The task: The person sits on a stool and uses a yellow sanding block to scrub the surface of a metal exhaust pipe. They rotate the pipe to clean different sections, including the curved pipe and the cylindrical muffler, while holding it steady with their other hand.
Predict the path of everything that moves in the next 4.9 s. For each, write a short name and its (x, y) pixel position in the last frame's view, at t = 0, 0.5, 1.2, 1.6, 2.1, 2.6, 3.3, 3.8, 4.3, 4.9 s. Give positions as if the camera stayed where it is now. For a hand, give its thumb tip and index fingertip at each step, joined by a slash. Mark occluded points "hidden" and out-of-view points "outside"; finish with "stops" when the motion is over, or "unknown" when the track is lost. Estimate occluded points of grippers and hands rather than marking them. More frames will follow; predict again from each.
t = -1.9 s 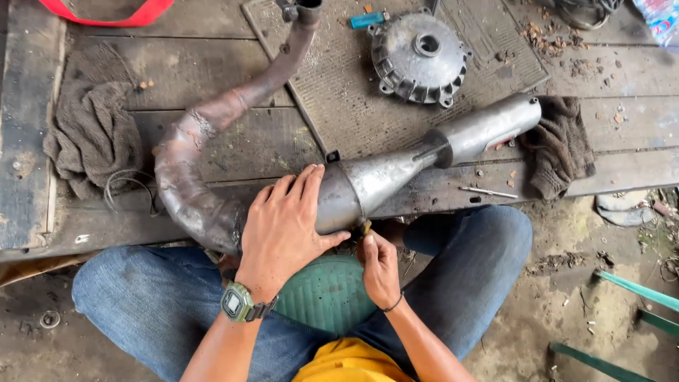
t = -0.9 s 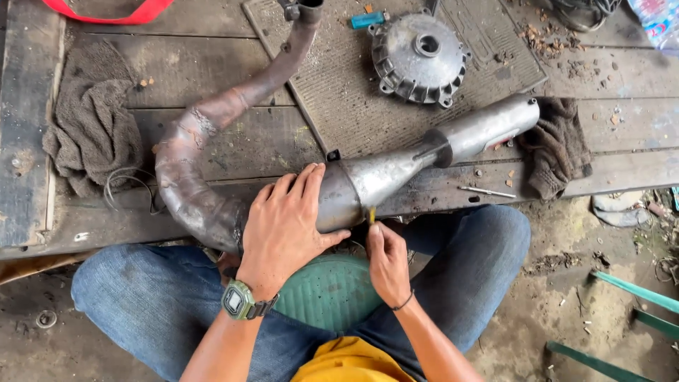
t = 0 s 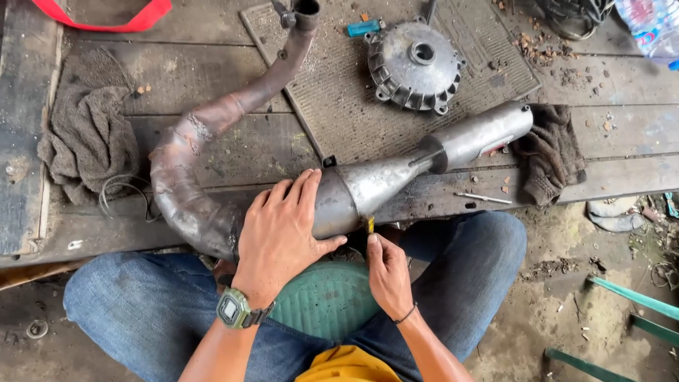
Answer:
small yellow-handled scrubbing brush: (370, 226) (367, 220) (361, 217) (363, 231) (363, 223) (366, 231) (370, 231) (370, 223) (359, 235) (358, 232)
right hand: (372, 236)/(377, 264) (369, 229)/(378, 257) (363, 227)/(374, 256) (365, 242)/(376, 269) (366, 233)/(377, 261) (368, 240)/(379, 267) (372, 240)/(384, 266) (373, 231)/(385, 258) (363, 241)/(363, 267) (363, 238)/(363, 267)

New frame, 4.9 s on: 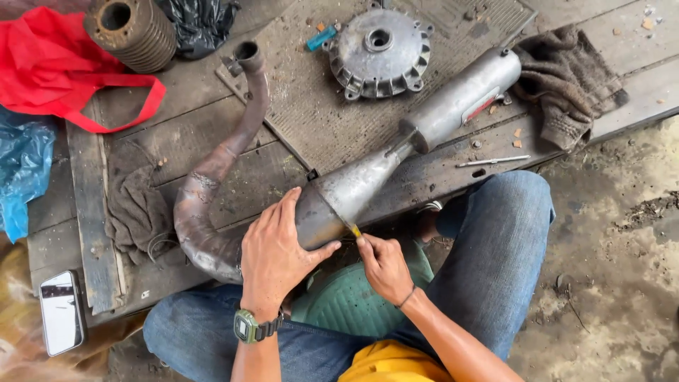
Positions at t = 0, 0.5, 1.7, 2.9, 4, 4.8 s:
right hand: (362, 236)/(369, 263) (359, 223)/(371, 253) (356, 229)/(370, 265) stops

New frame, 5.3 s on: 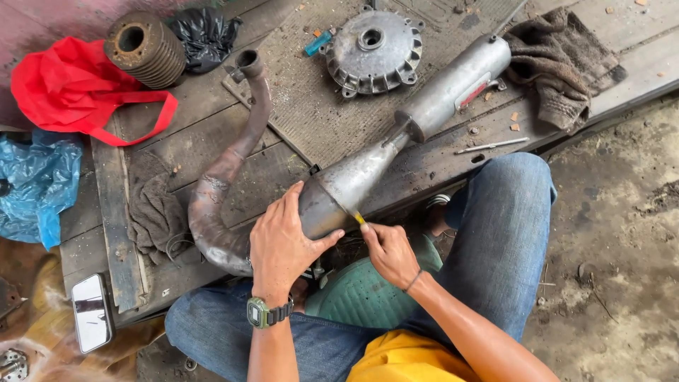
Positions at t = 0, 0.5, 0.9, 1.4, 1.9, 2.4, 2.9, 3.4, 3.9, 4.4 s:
small yellow-handled scrubbing brush: (360, 219) (363, 223) (354, 223) (380, 213) (397, 201) (380, 199) (345, 201) (314, 169) (313, 177) (306, 165)
left hand: (342, 235)/(300, 185) (343, 237)/(300, 184) (343, 239)/(301, 186) (357, 233)/(303, 181) (334, 193)/(316, 172) (354, 228)/(316, 171) (329, 243)/(284, 195) (330, 245)/(283, 196) (323, 239)/(281, 192) (324, 242)/(280, 191)
right hand: (365, 223)/(375, 251) (368, 230)/(372, 257) (358, 228)/(365, 254) (381, 218)/(378, 248) (399, 208)/(390, 240) (388, 213)/(379, 215) (375, 231)/(353, 199) (358, 192)/(326, 169) (350, 193)/(324, 175) (345, 174)/(315, 165)

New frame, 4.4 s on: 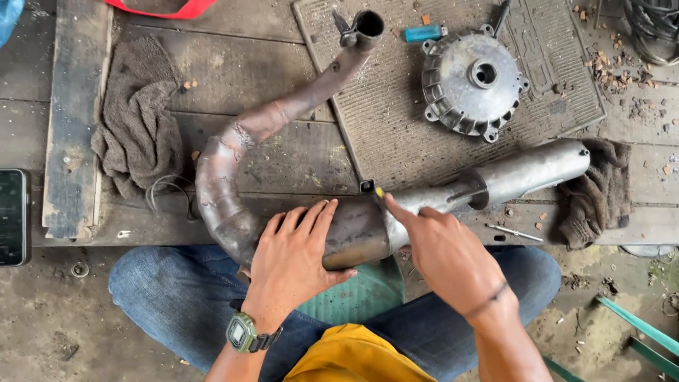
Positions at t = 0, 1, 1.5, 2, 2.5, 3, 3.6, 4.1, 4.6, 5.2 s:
small yellow-handled scrubbing brush: (380, 193) (373, 188) (377, 192) (383, 206) (376, 201) (380, 211) (377, 201) (384, 206) (370, 191) (382, 198)
right hand: (423, 233)/(387, 196) (409, 211)/(385, 201) (412, 220)/(386, 201) (430, 251)/(390, 206) (420, 245)/(384, 203) (422, 249)/(392, 228) (416, 232)/(391, 212) (426, 242)/(393, 209) (418, 233)/(379, 193) (427, 227)/(391, 207)

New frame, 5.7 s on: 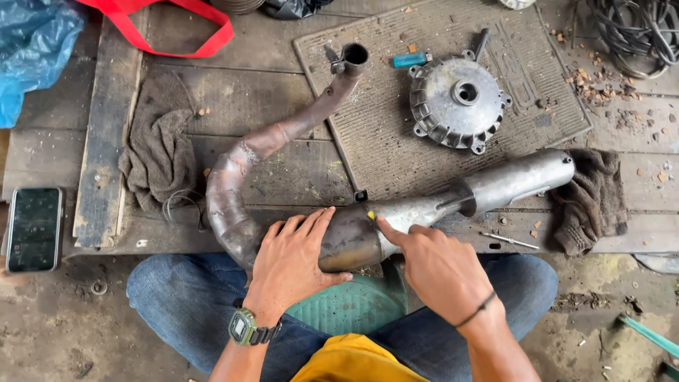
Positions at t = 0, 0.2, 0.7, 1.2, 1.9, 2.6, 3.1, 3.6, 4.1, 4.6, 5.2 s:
small yellow-handled scrubbing brush: (372, 215) (359, 192) (378, 217) (370, 201) (373, 208) (369, 211) (373, 210) (361, 201) (434, 224) (403, 223) (372, 203)
left hand: (345, 276)/(332, 208) (345, 277)/(332, 208) (344, 277)/(332, 208) (346, 279)/(333, 209) (345, 278)/(332, 208) (345, 277)/(333, 209) (345, 278)/(332, 210) (353, 280)/(331, 208) (385, 265)/(363, 200) (363, 268)/(361, 247) (348, 275)/(334, 212)
right hand: (413, 254)/(388, 234) (396, 225)/(371, 208) (419, 250)/(391, 232) (412, 229)/(381, 212) (418, 240)/(382, 215) (411, 242)/(383, 223) (419, 239)/(386, 223) (407, 235)/(370, 202) (455, 259)/(440, 225) (424, 265)/(410, 225) (407, 250)/(381, 209)

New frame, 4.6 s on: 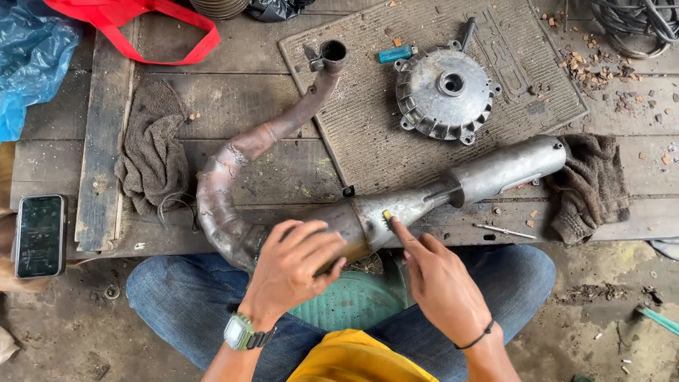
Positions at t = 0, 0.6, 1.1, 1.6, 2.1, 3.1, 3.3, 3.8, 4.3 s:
small yellow-handled scrubbing brush: (387, 216) (357, 198) (350, 193) (353, 194) (355, 200) (351, 198) (354, 212) (346, 192) (350, 205)
left hand: (347, 261)/(345, 242) (337, 270)/(319, 208) (337, 271)/(318, 208) (346, 271)/(317, 206) (346, 272)/(317, 208) (337, 271)/(320, 209) stops
right hand: (410, 257)/(395, 217) (392, 242)/(366, 203) (385, 227)/(362, 207) (386, 228)/(362, 197) (388, 241)/(365, 202) (386, 219)/(364, 209) (396, 226)/(374, 220) (385, 216)/(362, 205) (391, 233)/(365, 217)

